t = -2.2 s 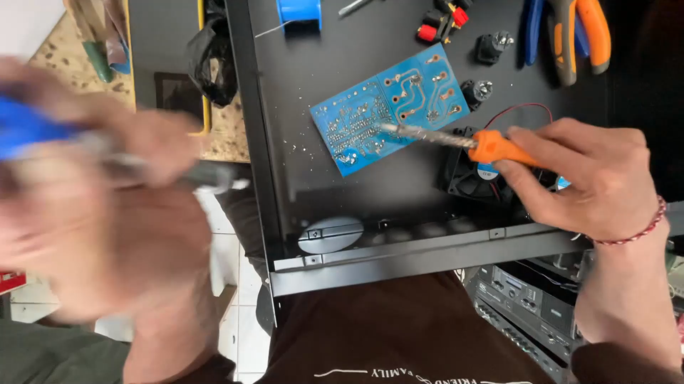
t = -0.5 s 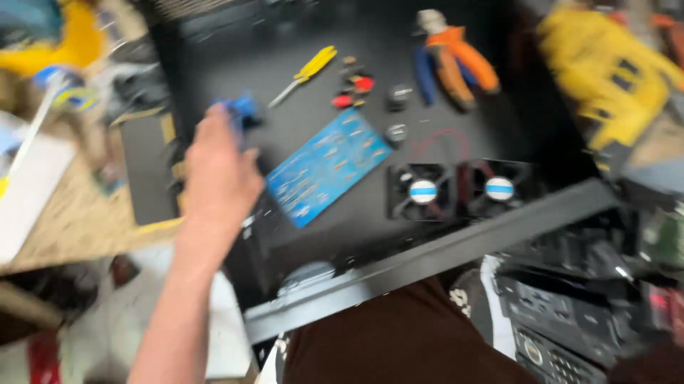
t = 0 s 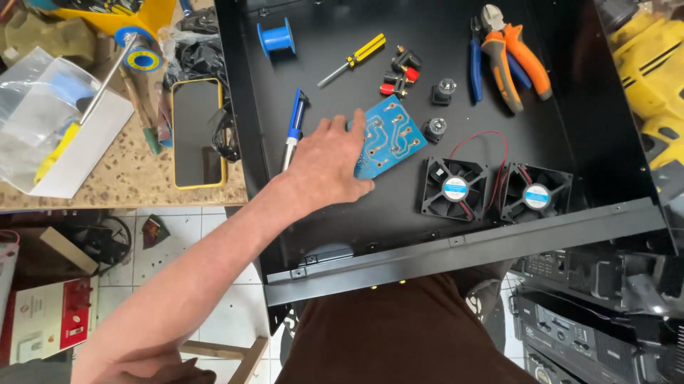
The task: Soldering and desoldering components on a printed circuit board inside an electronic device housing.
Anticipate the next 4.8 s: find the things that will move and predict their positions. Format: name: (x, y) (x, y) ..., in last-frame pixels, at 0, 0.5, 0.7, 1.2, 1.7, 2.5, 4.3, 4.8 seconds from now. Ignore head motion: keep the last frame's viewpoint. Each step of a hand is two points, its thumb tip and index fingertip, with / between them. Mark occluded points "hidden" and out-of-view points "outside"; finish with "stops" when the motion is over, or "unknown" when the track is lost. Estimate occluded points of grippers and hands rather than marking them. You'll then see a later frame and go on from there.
blue printed circuit board: (379, 141) (381, 129) (379, 137) (392, 144) (398, 167) (354, 135) (359, 194) (361, 192)
black round socket connector: hidden (393, 201) (405, 208) (392, 216) (402, 232) (498, 206) (393, 122) (393, 122)
left hand: (368, 190)/(358, 114) (388, 155)/(393, 108) (386, 145)/(411, 140) (417, 138)/(394, 171) (420, 159)/(414, 186) (375, 138)/(362, 142) (361, 239)/(348, 157) (363, 234)/(350, 157)

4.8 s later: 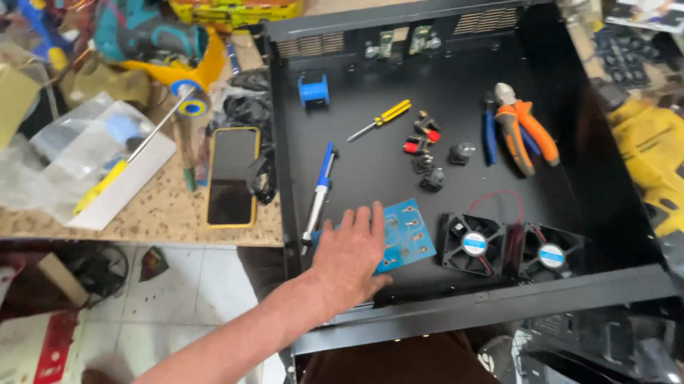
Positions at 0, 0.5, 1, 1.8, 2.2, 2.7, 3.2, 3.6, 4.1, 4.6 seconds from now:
blue printed circuit board: (385, 239) (386, 236) (386, 236) (380, 241) (386, 228) (407, 193) (409, 196) (413, 195) (413, 196) (392, 196)
blue and silver desoldering pump: (321, 192) (321, 192) (321, 192) (328, 169) (330, 138) (253, 131) (258, 141) (255, 144) (255, 162) (259, 169)
left hand: (384, 281)/(376, 206) (382, 279)/(373, 206) (379, 272)/(371, 199) (319, 205)/(322, 177) (324, 181)/(311, 137) (259, 128)/(245, 93) (256, 145)/(268, 110) (257, 151)/(258, 113) (239, 176)/(253, 123) (243, 182)/(264, 137)

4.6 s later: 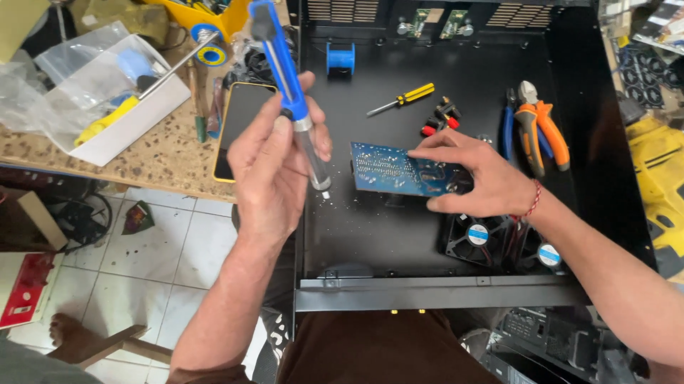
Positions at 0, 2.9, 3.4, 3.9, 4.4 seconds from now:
blue printed circuit board: (410, 171) (410, 203) stops
blue and silver desoldering pump: (297, 112) (357, 147) (337, 159) (344, 164) (349, 163)
orange-handled soldering iron: hidden (511, 205) (456, 213) stops
left hand: (281, 121)/(305, 81) (370, 156)/(372, 137) (349, 175)/(341, 148) (358, 182)/(350, 153) (362, 184)/(350, 148)
right hand: (432, 205)/(408, 158) (533, 207)/(501, 189) (481, 210)/(457, 200) (475, 211)/(454, 201) (467, 214)/(454, 201)

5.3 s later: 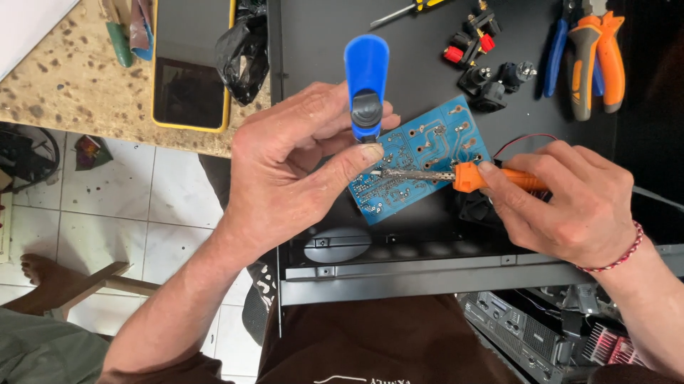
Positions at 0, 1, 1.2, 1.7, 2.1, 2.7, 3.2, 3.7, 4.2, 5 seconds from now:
blue and silver desoldering pump: (367, 115) (353, 108) (123, 100) (134, 121) (248, 73) (368, 85) (347, 80) (329, 98) (347, 113) (161, 85)
orange-handled soldering iron: (469, 177) (552, 134) (527, 148) (475, 179) (470, 181) (470, 179) (468, 179) (468, 177) (469, 178) (537, 136)
left hand: (378, 157)/(364, 86) (374, 144)/(366, 139) (144, 115)/(112, 60) (31, 130)/(191, 79) (210, 62)/(181, 3) (399, 106)/(407, 52) (380, 99)/(377, 90) (363, 116)/(357, 84) (378, 132)/(364, 51) (206, 100)/(191, 48)
right hand: (487, 175)/(478, 164) (561, 144)/(575, 128) (537, 157)/(542, 140) (494, 181)/(489, 168) (488, 181)/(481, 170) (503, 176)/(482, 172) (489, 173)/(480, 167) (497, 170)/(480, 168) (496, 171)/(481, 167) (555, 147)/(562, 132)

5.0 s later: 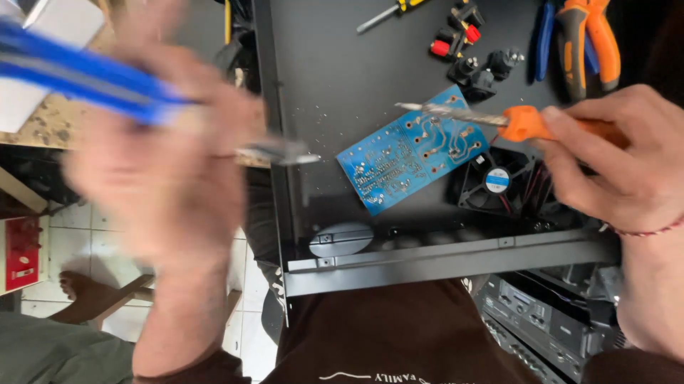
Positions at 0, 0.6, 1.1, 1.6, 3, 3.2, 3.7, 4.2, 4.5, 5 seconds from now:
blue and silver desoldering pump: (155, 105) (140, 129) (335, 77) (352, 91) (330, 95) (333, 97) (276, 102) (74, 141) (168, 102) (343, 64)
orange-handled soldering iron: (522, 124) (460, 168) (458, 172) (457, 171) (457, 165) (458, 166) (505, 152) (470, 164) (473, 164) (464, 169)
left hand: (193, 114)/(178, 72) (54, 107)/(85, 61) (362, 92)/(353, 14) (368, 114)/(373, 107) (345, 116)/(341, 60) (349, 119)/(346, 68) (309, 112)/(286, 95) (119, 118)/(144, 73) (100, 98)/(160, 58) (371, 76)/(357, 18)
right hand: (541, 133)/(543, 118) (482, 167)/(467, 160) (479, 168)/(468, 162) (479, 166)/(467, 158) (485, 160)/(467, 155) (486, 160)/(468, 155) (526, 146)/(523, 138) (516, 158)/(488, 153) (489, 170)/(484, 149) (479, 173)/(480, 157)

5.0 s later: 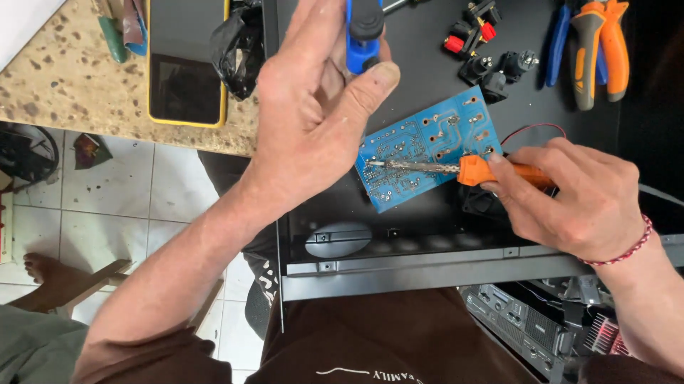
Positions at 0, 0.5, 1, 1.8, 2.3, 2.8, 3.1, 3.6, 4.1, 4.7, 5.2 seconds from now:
blue and silver desoldering pump: (364, 48) (389, 74) (358, 103) (383, 121) (75, 133) (247, 66) (364, 44) (400, 62) (397, 72) (251, 53) (267, 76)
orange-handled soldering iron: (473, 171) (474, 170) (475, 171) (479, 170) (507, 157) (489, 164) (485, 166) (484, 167) (484, 167) (520, 148) (486, 163)
left hand: (395, 65)/outside (407, 111)/(396, 35) (381, 132)/(369, 74) (396, 144)/(394, 125) (321, 127)/(282, 104) (184, 11)/(206, 17) (386, 37)/(379, 15) (426, 74)/(420, 67) (423, 86)/(434, 29) (234, 5)/(260, 30) (249, 35)/(297, 17)
right hand: (488, 175)/(492, 159) (493, 171)/(493, 163) (502, 167)/(493, 164) (506, 164)/(500, 166) (528, 158)/(530, 149) (514, 164)/(510, 160) (514, 166)/(506, 161) (512, 164)/(505, 165) (515, 163)/(509, 167) (541, 153)/(547, 148) (510, 164)/(508, 160)

